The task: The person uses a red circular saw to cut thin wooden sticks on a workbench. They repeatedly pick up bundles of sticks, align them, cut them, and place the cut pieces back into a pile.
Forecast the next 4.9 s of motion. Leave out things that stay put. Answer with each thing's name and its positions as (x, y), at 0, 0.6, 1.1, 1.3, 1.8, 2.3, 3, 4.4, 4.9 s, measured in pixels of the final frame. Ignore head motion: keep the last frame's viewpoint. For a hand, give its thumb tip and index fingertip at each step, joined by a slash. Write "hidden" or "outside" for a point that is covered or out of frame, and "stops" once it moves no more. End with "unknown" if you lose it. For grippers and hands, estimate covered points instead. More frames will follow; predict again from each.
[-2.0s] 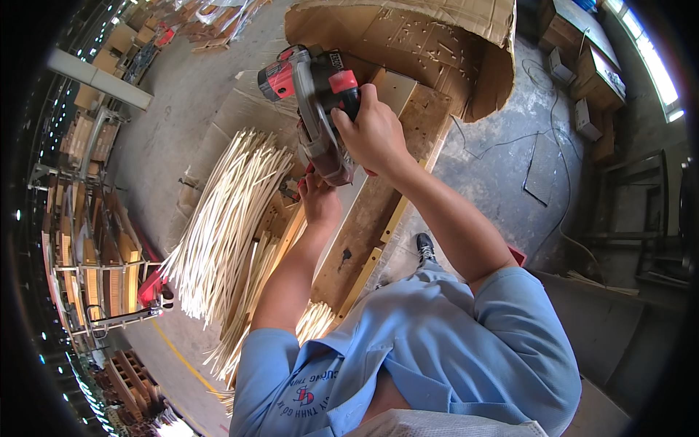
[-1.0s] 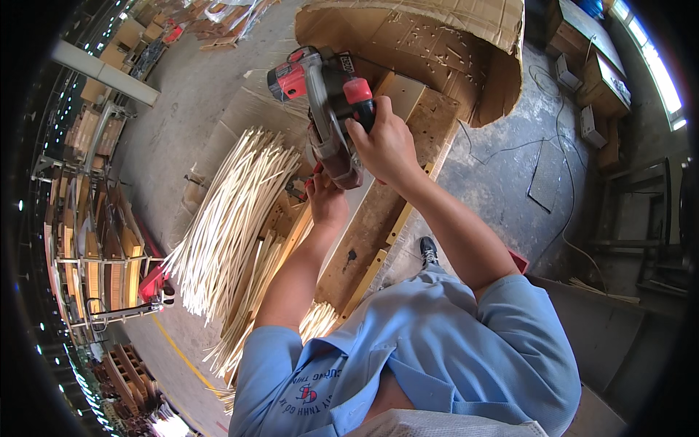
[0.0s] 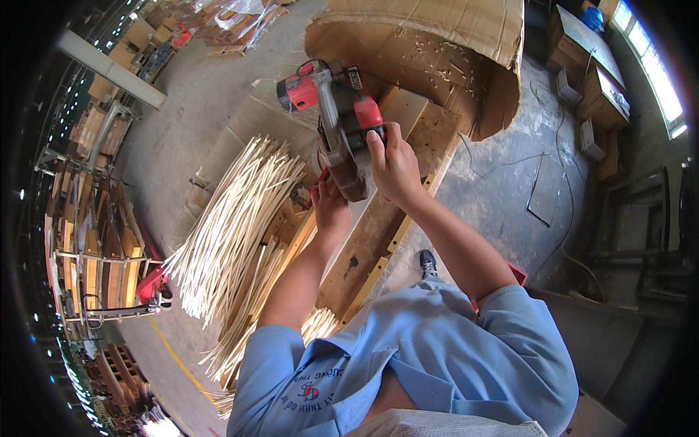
red circular miter saw: (336, 115) (334, 88) (340, 81) stops
bunch of thin pale sticks: hidden (269, 302) (287, 287) (290, 283) (301, 287) (263, 297) (236, 236) hidden hidden
left hand: (345, 194)/(347, 176) (346, 196)/(350, 181) (353, 194)/(353, 180) (353, 195)/(349, 174) (326, 241)/(324, 231) (337, 285)/(333, 275) (317, 299)/(308, 288) (296, 355)/(298, 345) (292, 358)/(292, 349)
right hand: (371, 132)/(380, 129) (329, 34)/(347, 45) (381, 155)/(380, 154) (364, 204)/(352, 199) (346, 207)/(338, 202) (327, 207)/(328, 194) (263, 190)/(267, 166) (295, 350)/(281, 339) (274, 342)/(279, 339)

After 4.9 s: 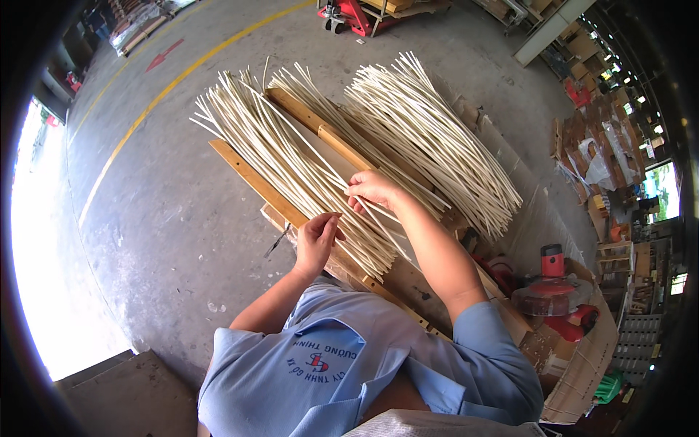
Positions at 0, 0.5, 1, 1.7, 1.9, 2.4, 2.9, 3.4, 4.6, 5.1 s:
bunch of thin pale sticks: (325, 173) (330, 171) (326, 175) (325, 176) (325, 176) (325, 177) (325, 178) (326, 167) (539, 184) (553, 179)
left hand: (334, 218)/(342, 216) (341, 218)/(342, 210) (341, 221)/(341, 207) (332, 220)/(337, 211) (332, 221)/(336, 211) (336, 222)/(339, 211) (332, 221)/(336, 209) (336, 219)/(340, 203) (533, 258)/(535, 239) (539, 243)/(536, 235)
right hand: (344, 189)/(346, 194) (349, 186)/(350, 192) (345, 205)/(350, 197) (349, 206)/(353, 202) (348, 205)/(353, 201) (346, 211)/(353, 201) (347, 211)/(353, 202) (356, 197)/(364, 190) (461, 251)/(457, 250) (468, 248)/(461, 246)

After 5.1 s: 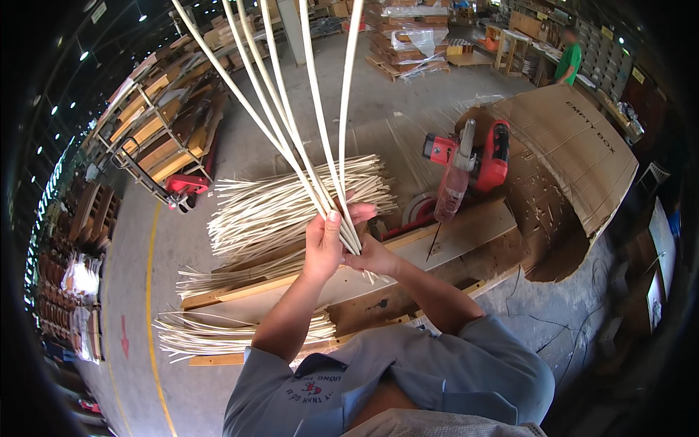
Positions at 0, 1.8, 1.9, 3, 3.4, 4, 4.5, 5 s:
bunch of thin pale sticks: (306, 153) (318, 190) (317, 191) (335, 267) (345, 280) (352, 266) stops
left hand: (332, 209)/(348, 193) (369, 211)/(365, 192) (368, 211)/(363, 193) (358, 281)/(356, 264) (350, 284)/(341, 282) (355, 274)/(347, 268) (351, 277)/(361, 256) (351, 276)/(366, 256)
right hand: (337, 259)/(339, 260) (343, 265)/(344, 265) (341, 269)/(343, 268) (401, 260)/(406, 260) (398, 266)/(407, 255) (403, 277)/(417, 243) (406, 274)/(420, 244) (408, 276)/(421, 244)

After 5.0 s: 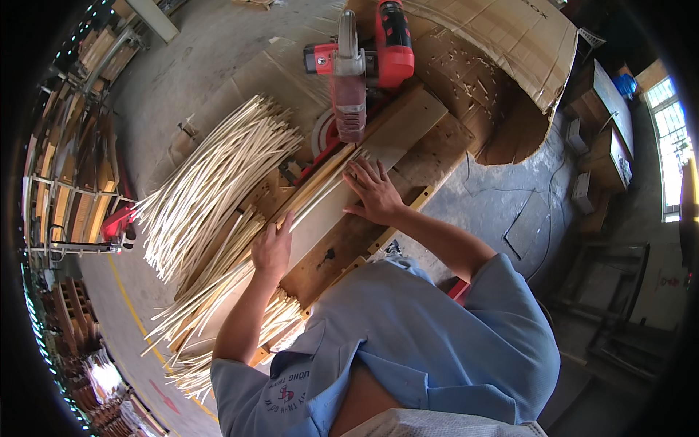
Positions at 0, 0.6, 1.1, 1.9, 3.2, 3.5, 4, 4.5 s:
left hand: (288, 236)/(291, 210) (291, 232)/(294, 211) (288, 235)/(291, 212) (338, 187)/(341, 169) stops
right hand: (345, 210)/(344, 170) (349, 204)/(348, 171) (348, 207)/(344, 172) (346, 210)/(342, 169) (368, 155)/(367, 152) (371, 152)/(369, 151) (371, 153)/(368, 151) (369, 158)/(367, 155)

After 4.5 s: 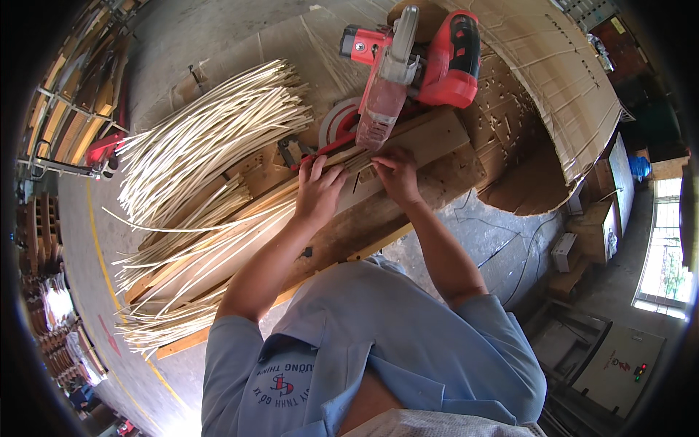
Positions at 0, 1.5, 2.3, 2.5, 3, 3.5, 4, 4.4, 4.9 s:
left hand: (338, 184)/(346, 171) (340, 183)/(346, 170) (341, 182)/(346, 169) (340, 183)/(346, 169) (340, 183)/(346, 169) (340, 184)/(345, 168) (340, 187)/(345, 171) (306, 201)/(308, 193) (308, 212)/(309, 210)
right hand: (376, 163)/(375, 159) (376, 167)/(379, 162) (373, 170)/(375, 161) (374, 170)/(376, 158) (372, 171)/(371, 160) (358, 185)/(363, 158) (360, 190)/(362, 161) stops

